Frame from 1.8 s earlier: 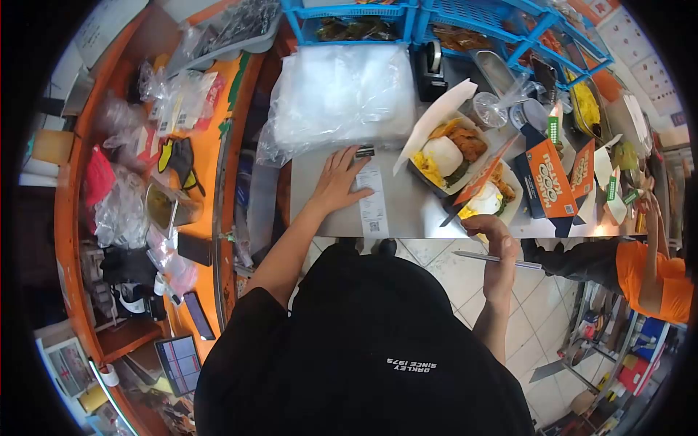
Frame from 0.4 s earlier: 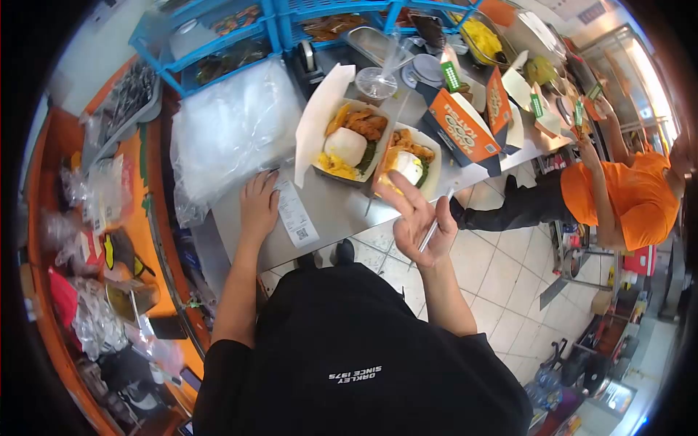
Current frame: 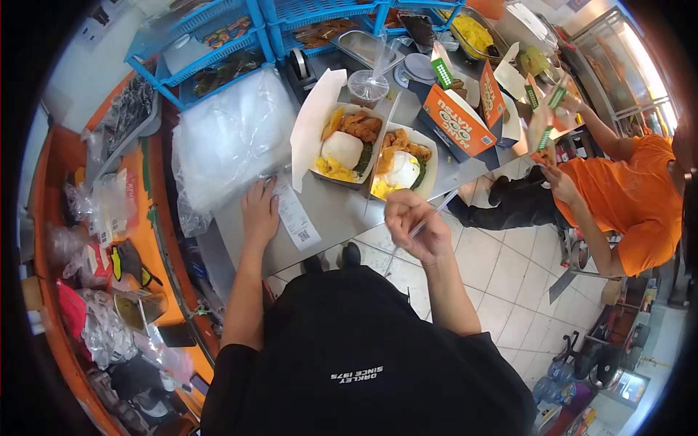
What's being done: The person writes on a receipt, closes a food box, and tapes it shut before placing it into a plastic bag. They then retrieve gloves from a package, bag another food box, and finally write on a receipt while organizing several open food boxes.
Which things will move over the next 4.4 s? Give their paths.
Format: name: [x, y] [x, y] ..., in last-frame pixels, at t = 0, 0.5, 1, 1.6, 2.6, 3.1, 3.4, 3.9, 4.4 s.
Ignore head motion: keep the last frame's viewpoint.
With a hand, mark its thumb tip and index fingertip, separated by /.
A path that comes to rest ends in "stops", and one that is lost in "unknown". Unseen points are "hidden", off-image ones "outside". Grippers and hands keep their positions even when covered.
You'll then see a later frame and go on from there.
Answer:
white pen: [421, 227] [451, 194] [442, 192] [451, 201] [398, 228] [375, 251] [373, 258] [371, 239] [366, 234]
left hand: [275, 195]/[273, 177] [266, 199]/[261, 188] [345, 162]/[348, 156] [350, 142]/[352, 138] [318, 212]/[317, 213] [319, 232]/[319, 234] [288, 219]/[288, 207] [220, 232]/[205, 202] [168, 233]/[150, 225]
right hand: [445, 200]/[389, 193] [443, 183]/[439, 193] [429, 183]/[425, 199] [442, 199]/[447, 189] [395, 222]/[400, 228] [371, 245]/[376, 248] [367, 248]/[369, 255] [353, 230]/[354, 243] [349, 224]/[351, 240]

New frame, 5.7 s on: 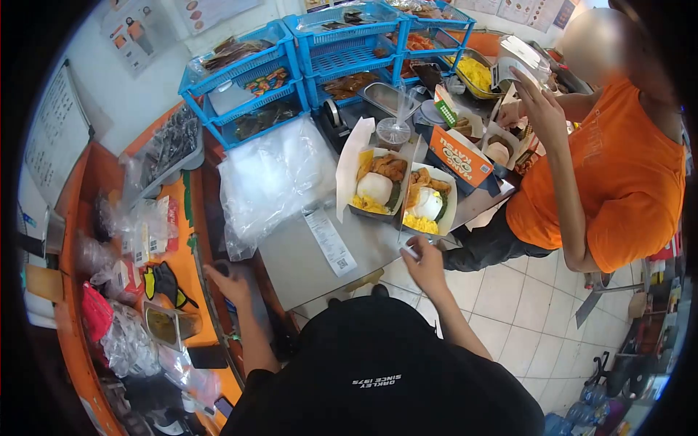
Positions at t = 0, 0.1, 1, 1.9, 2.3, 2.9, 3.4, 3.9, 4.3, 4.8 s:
white pen: [410, 251] [434, 235] hidden [418, 190] [457, 175] [431, 181] hidden hidden hidden hidden
left hand: [234, 268]/[210, 258] [231, 266]/[231, 268] [307, 246]/[294, 233] [308, 246]/[295, 233] unknown
right hand: [401, 249]/[406, 248] [423, 236]/[431, 236] [447, 205]/[451, 202] [416, 196]/[424, 198] [454, 177]/[457, 171] [441, 188]/[442, 183] [430, 206]/[412, 199] [431, 206]/[410, 197] [440, 211]/[418, 198] [444, 210]/[423, 195]

